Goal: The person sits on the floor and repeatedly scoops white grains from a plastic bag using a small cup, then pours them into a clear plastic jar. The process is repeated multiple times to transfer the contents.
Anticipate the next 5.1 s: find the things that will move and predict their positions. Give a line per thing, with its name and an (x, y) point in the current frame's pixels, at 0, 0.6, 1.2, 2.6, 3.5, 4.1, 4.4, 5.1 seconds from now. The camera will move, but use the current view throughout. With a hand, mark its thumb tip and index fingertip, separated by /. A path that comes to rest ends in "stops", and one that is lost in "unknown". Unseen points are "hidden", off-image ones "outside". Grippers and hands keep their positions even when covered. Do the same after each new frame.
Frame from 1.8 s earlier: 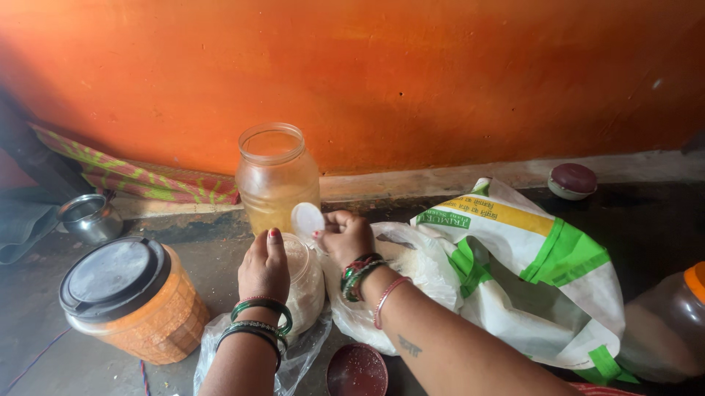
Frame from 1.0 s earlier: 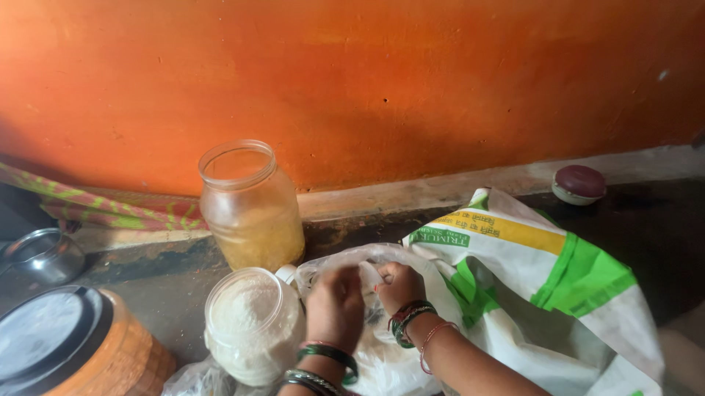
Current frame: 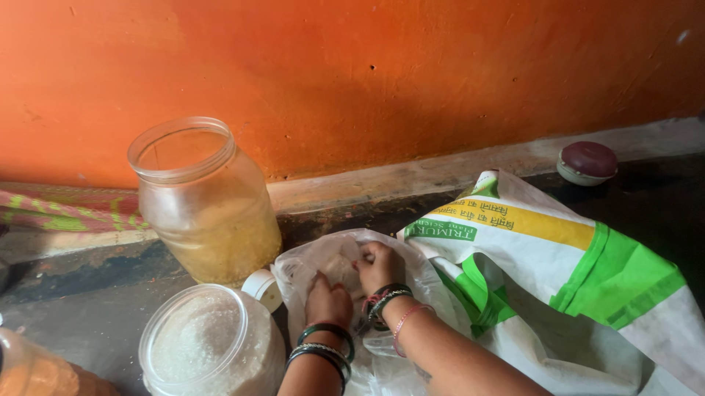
small translucent white plastic cup: (351, 255) (343, 262) (350, 277) (242, 257) (170, 321) (177, 318) (200, 291) (302, 267)
left hand: (336, 282)/(321, 272) (333, 267)/(321, 260) (331, 268)/(321, 266) (153, 233)/(213, 253) (127, 278)/(172, 297) (140, 291)/(171, 287) (152, 295)/(168, 291) (227, 303)/(174, 289)
right hand: (355, 260)/(359, 256) (349, 274)/(348, 265) (360, 283)/(356, 282) (265, 257)/(261, 260) (186, 329)/(183, 314) (181, 331)/(190, 310) (205, 311)/(221, 295) (306, 282)/(310, 273)

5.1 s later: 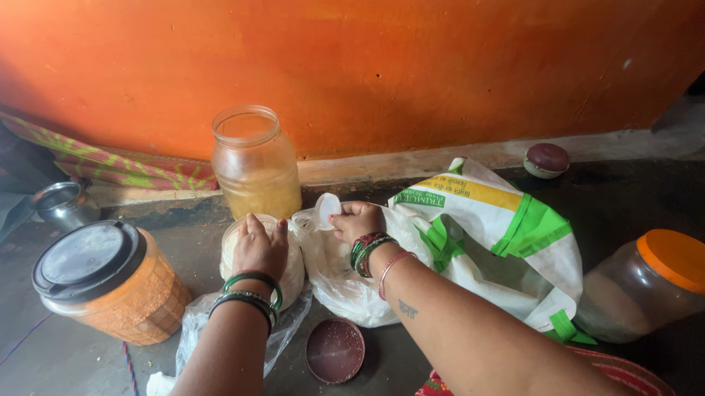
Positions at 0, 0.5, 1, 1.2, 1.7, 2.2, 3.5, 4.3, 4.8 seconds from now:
small translucent white plastic cup: (327, 209) (350, 221) (356, 233) (360, 235) (372, 221) (356, 215) (351, 233) (336, 202) (275, 200)
left hand: (282, 222)/(246, 215) (304, 228)/(265, 212) (325, 240)/(277, 206) (332, 242)/(282, 206) (340, 232)/(292, 200) (343, 246)/(333, 237) (347, 222)/(334, 225) (321, 193)/(323, 197) (246, 194)/(258, 203)
right hand: (329, 219)/(332, 214) (350, 227)/(353, 224) (359, 239)/(360, 236) (361, 241)/(365, 239) (375, 229)/(378, 226) (359, 223)/(361, 218) (356, 238)/(355, 239) (347, 206)/(343, 207) (287, 204)/(284, 202)

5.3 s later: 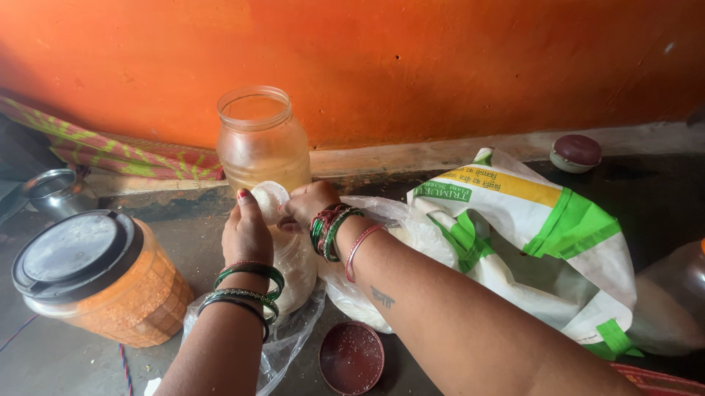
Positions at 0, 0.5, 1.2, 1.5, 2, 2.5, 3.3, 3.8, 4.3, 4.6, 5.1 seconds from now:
small translucent white plastic cup: (270, 201) (262, 209) (277, 193) (334, 196) (367, 244) hidden hidden hidden hidden hidden hidden
left hand: (242, 190)/(253, 201) (226, 191)/(249, 204) (226, 193)/(240, 200) (233, 191)/(242, 201) (240, 191)/(246, 203) (252, 211)/(232, 197) (247, 228)/(236, 211) (245, 226)/(228, 209) stops
right hand: (280, 207)/(278, 208) (275, 215)/(273, 205) (288, 208)/(289, 202) (340, 207)/(343, 200) (371, 242)/(374, 241) (286, 202)/(281, 187) (262, 233)/(248, 226) (256, 245)/(243, 226) (256, 245)/(246, 228) (258, 253)/(255, 253) (257, 242)/(254, 224)

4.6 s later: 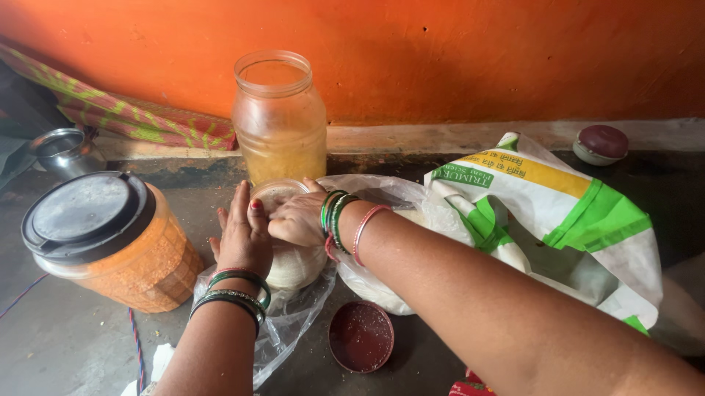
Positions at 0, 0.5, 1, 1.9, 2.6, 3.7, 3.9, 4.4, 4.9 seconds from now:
right hand: (273, 230)/(269, 229) (272, 218)/(267, 199) (284, 223)/(266, 225) (283, 216)/(263, 208) (289, 186)/(293, 155) (293, 204)/(272, 190) (284, 191)/(272, 190) (287, 198)/(269, 194) (262, 208)/(259, 204)

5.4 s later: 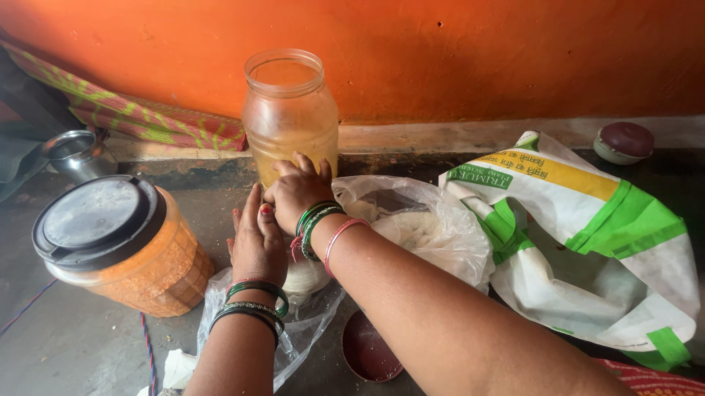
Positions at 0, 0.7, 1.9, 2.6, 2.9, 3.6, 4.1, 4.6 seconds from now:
left hand: (267, 206)/(256, 187) (267, 207)/(256, 187) (266, 207)/(255, 187) (266, 207)/(255, 188) (267, 208)/(255, 188) (267, 211)/(252, 191) (290, 254)/(242, 235) (295, 260)/(247, 237)
right hand: (270, 209)/(269, 210) (286, 199)/(280, 197) (279, 194)/(282, 193) (286, 167)/(286, 169) (285, 170)/(288, 173) (300, 192)/(306, 176) (337, 226)/(345, 201) (371, 261)/(373, 246)

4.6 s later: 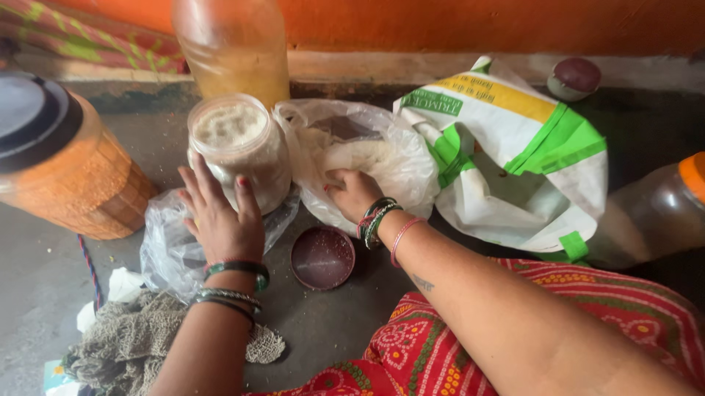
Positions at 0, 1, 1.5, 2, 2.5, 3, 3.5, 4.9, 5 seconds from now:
small translucent white plastic cup: hidden (328, 165) (342, 162) (374, 127) (368, 134) (379, 135) (376, 137) (356, 173) (354, 173)
left hand: (244, 177)/(193, 152) (259, 153)/(209, 111) (339, 169)/(336, 119) (329, 163)/(314, 146) (337, 153)/(325, 149) (344, 148)/(328, 144) (341, 156)/(325, 154) (338, 136)/(339, 150) (334, 134)/(330, 145)
right hand: (326, 187)/(329, 174) (341, 181)/(334, 165) (345, 173)/(343, 160) (371, 148)/(375, 135) (373, 149)/(367, 144) (392, 146)/(386, 118) (381, 148)/(377, 125) (368, 176)/(353, 166) (369, 173)/(354, 164)

